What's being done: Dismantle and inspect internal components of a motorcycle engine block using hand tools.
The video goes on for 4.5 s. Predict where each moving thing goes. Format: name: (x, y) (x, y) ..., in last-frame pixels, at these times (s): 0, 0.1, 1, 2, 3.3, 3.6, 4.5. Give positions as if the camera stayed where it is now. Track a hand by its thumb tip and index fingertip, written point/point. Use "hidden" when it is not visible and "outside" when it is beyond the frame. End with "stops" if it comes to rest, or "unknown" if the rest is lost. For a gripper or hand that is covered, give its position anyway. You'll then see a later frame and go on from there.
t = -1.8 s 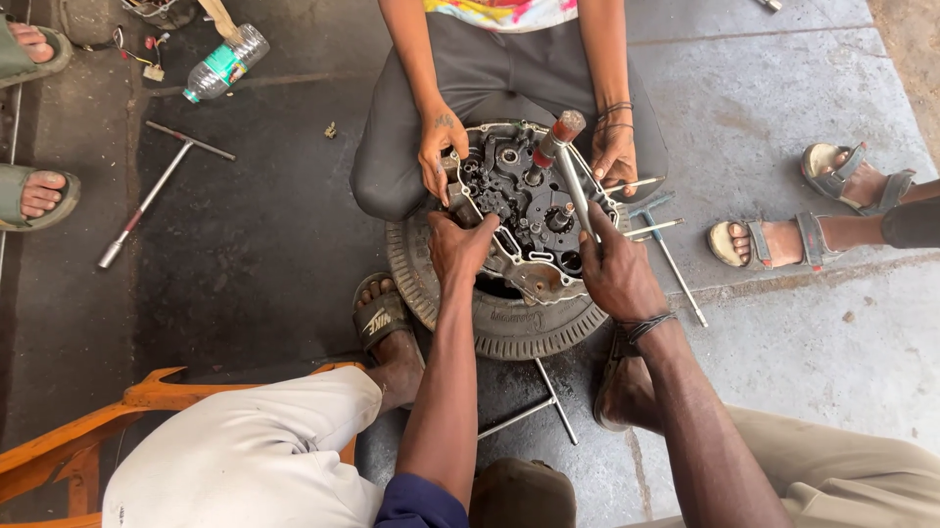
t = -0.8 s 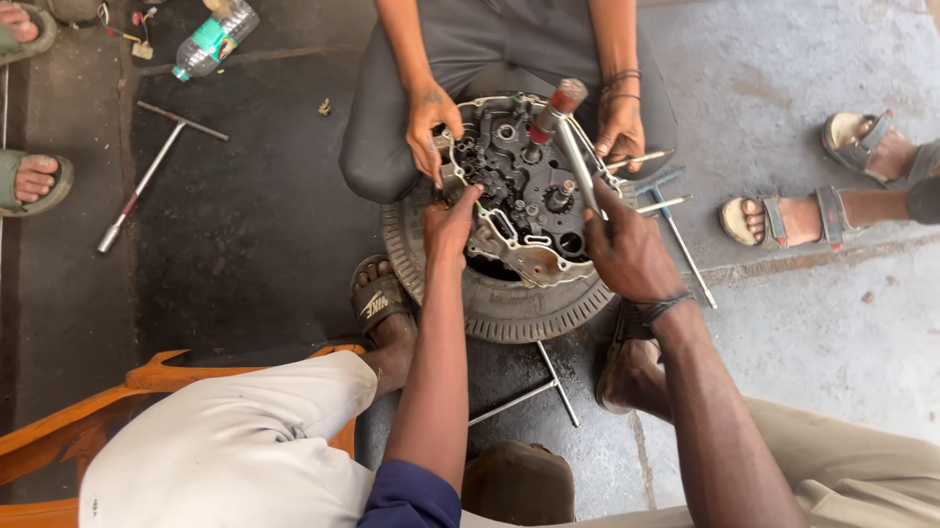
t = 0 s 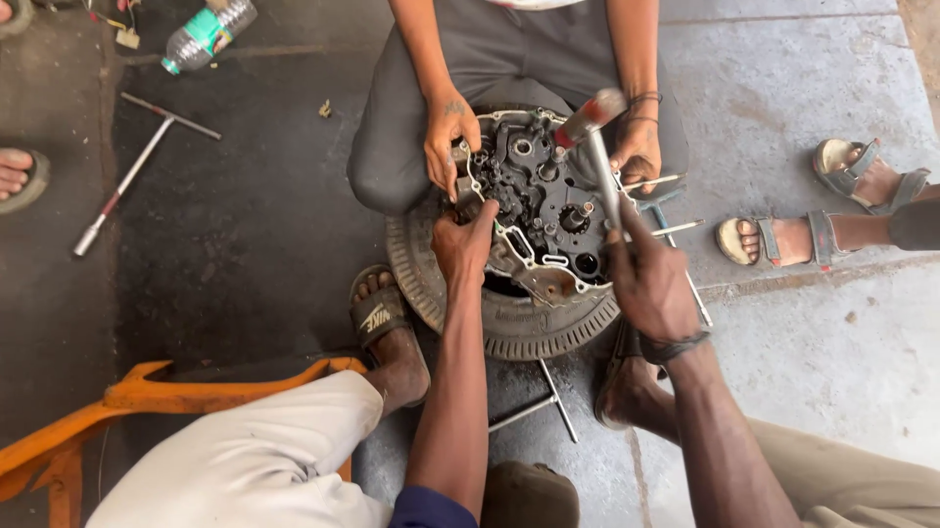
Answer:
red-headed mallet with steel handle: (609, 191) (647, 177) (624, 186) (659, 171) (613, 197) (610, 203) (668, 218)
open motorcycle engine crankcase: (540, 205) (545, 204) (547, 211) (545, 207) (539, 209) (536, 214) (506, 207)
left hand: (493, 205)/(477, 227) (494, 205)/(483, 219) (494, 207)/(476, 223) (490, 206)/(480, 221) (485, 206)/(464, 210) (485, 215)/(459, 216) (441, 204)/(436, 219)
right hand: (615, 234)/(621, 197) (653, 225)/(661, 180) (630, 231)/(641, 188) (654, 219)/(672, 171) (615, 236)/(618, 203) (616, 238)/(625, 197) (660, 240)/(677, 208)

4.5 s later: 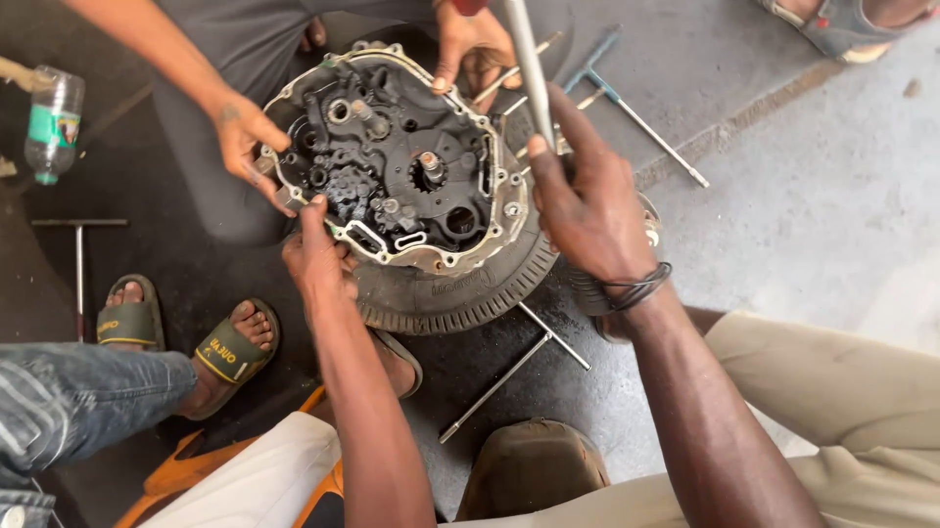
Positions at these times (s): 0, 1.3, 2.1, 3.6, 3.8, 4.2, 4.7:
red-headed mallet with steel handle: (540, 111) (499, 114) (495, 122) (524, 94) (543, 76) (549, 77) (618, 90)
open motorcycle engine crankcase: (397, 161) (384, 158) (396, 163) (388, 149) (391, 139) (390, 131) (405, 149)
left hand: (318, 197)/(327, 212) (337, 186)/(347, 193) (341, 189)/(348, 196) (317, 177)/(358, 188) (312, 167)/(376, 185) (301, 171)/(369, 170) (316, 163)/(371, 176)
right hand: (536, 149)/(552, 89) (499, 159)/(509, 99) (495, 165)/(512, 106) (518, 144)/(527, 103) (534, 129)/(545, 78) (544, 125)/(553, 74) (611, 130)/(610, 122)

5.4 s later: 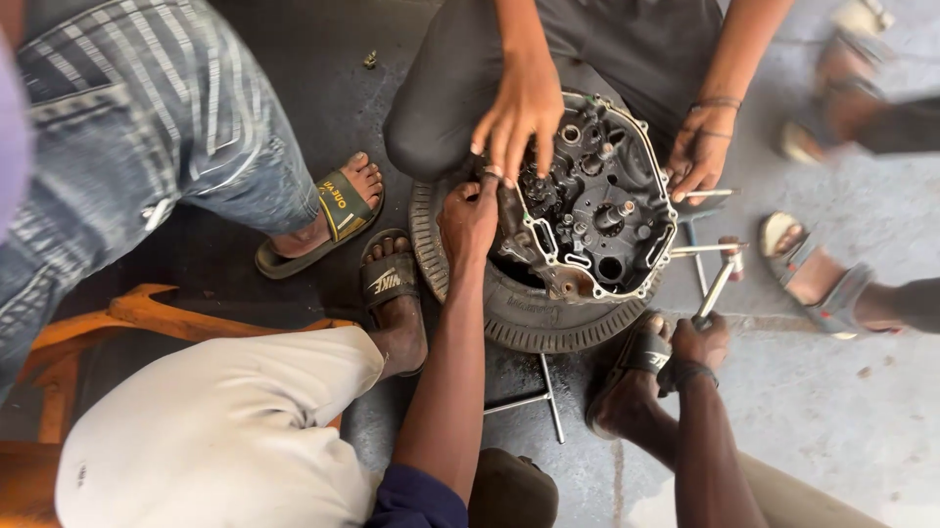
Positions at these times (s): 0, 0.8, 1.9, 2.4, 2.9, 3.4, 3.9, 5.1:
red-headed mallet with steel handle: (711, 301) (747, 298) (726, 309) (765, 287) (744, 277) stops
steel T-handle socket wrench: (511, 403) (511, 403) (511, 403) (511, 403) (511, 403) (511, 403) (511, 403) (502, 380)
open motorcycle engine crankcase: (587, 198) (582, 204) (623, 170) stops
left hand: (493, 169)/(484, 191) (485, 178)/(483, 184) (482, 83)/(447, 70) unknown
right hand: (685, 321)/(706, 315) (672, 336)/(696, 330) (687, 334)/(702, 329) (676, 288)/(673, 276) (639, 290)/(629, 283) (679, 277)/(684, 267) (619, 323)/(618, 323) (513, 353)/(502, 327)

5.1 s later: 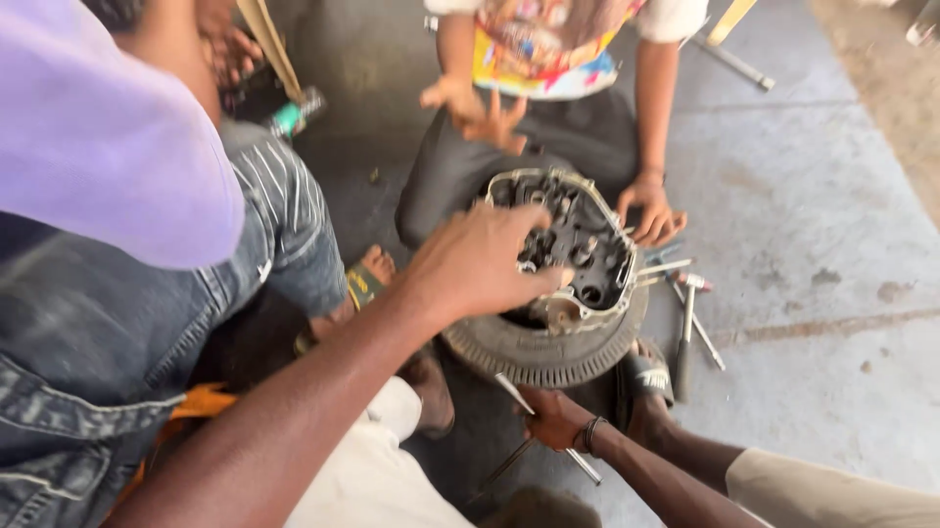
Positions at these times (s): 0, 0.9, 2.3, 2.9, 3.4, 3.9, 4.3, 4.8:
steel T-handle socket wrench: (529, 443) (577, 185) (555, 177) (597, 161) (642, 143) (617, 147) (582, 159) (571, 158)
left hand: (564, 280)/(540, 225) (588, 230)/(573, 206) (566, 216)/(554, 220) (500, 101)/(478, 115) (612, 107)/(591, 109) (575, 122)/(545, 129) (586, 143)/(539, 137) (593, 155)/(529, 184)
right hand: (533, 413)/(519, 391) (571, 138)/(557, 125) (546, 136)/(540, 114) (497, 155)/(504, 153) (586, 153)/(592, 140) (557, 157)/(564, 153) (560, 143)/(552, 139) (550, 156)/(563, 161)

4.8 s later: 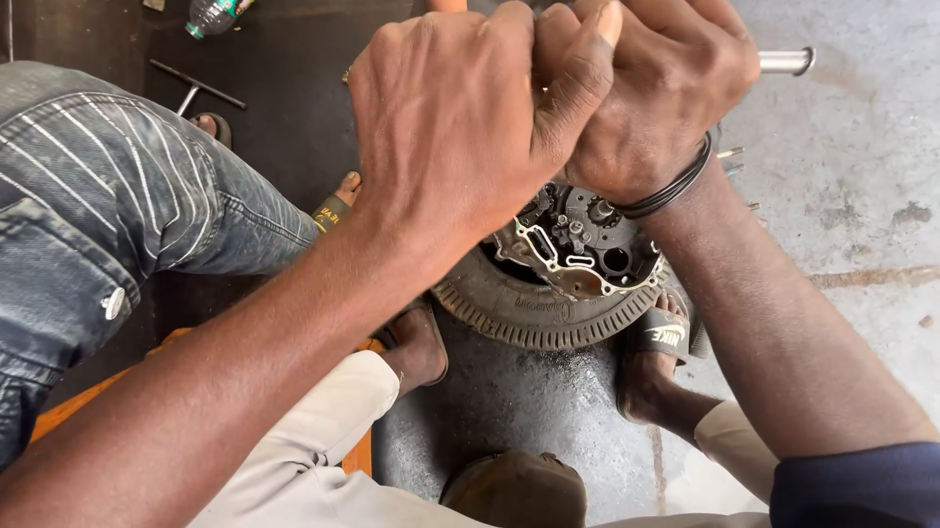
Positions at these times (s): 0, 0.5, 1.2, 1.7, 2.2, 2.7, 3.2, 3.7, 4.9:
steel T-handle socket wrench: (573, 88) (538, 132) (532, 134) (546, 87) (554, 58) (546, 45) (571, 40) (586, 71) (562, 94)
left hand: (624, 57)/(511, 100) (625, 140)/(506, 150) (604, 177)/(555, 143) unknown
right hand: (548, 49)/(572, 58) (505, 128)/(575, 96) (498, 60)/(532, 46) outside (549, 29)/outside outside outside (564, 3)/outside (538, 2)/(569, 32)

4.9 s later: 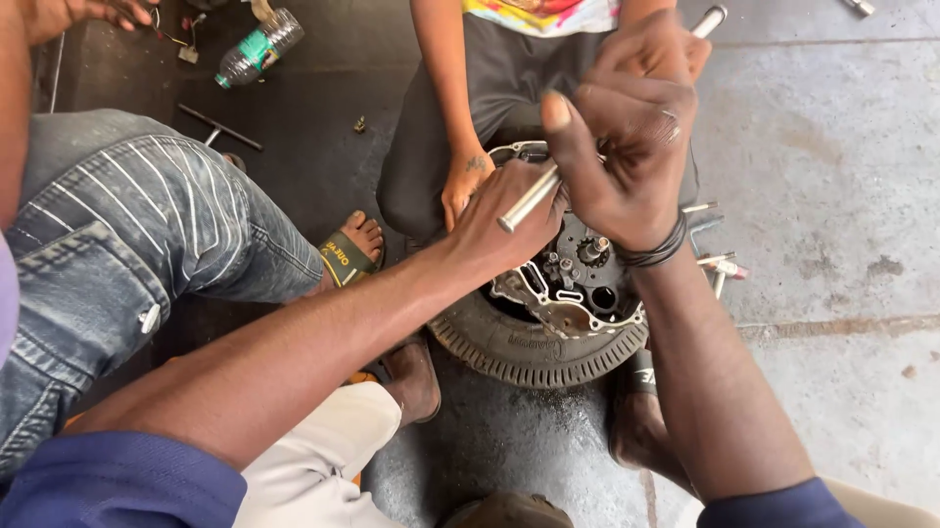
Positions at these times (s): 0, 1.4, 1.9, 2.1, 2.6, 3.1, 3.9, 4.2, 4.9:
steel T-handle socket wrench: (566, 169) (577, 151) (571, 142) (570, 155) (561, 148) (567, 129) (556, 157) (561, 157) (544, 145)
left hand: (563, 184)/(551, 192) (557, 166)/(543, 184) (559, 179)/(544, 189) (577, 178)/(555, 188) (577, 169)/(546, 188) (577, 173)/(560, 171) (573, 181)/(551, 191) (570, 185)/(542, 201) (552, 173)/(543, 178)
right hand: (547, 103)/(573, 124) (568, 70)/(571, 33) (523, 106)/(555, 118) (565, 114)/(574, 143) (593, 100)/(578, 24) (553, 96)/(570, 30) (575, 122)/(564, 37) (563, 123)/(518, 70) (540, 108)/(553, 128)

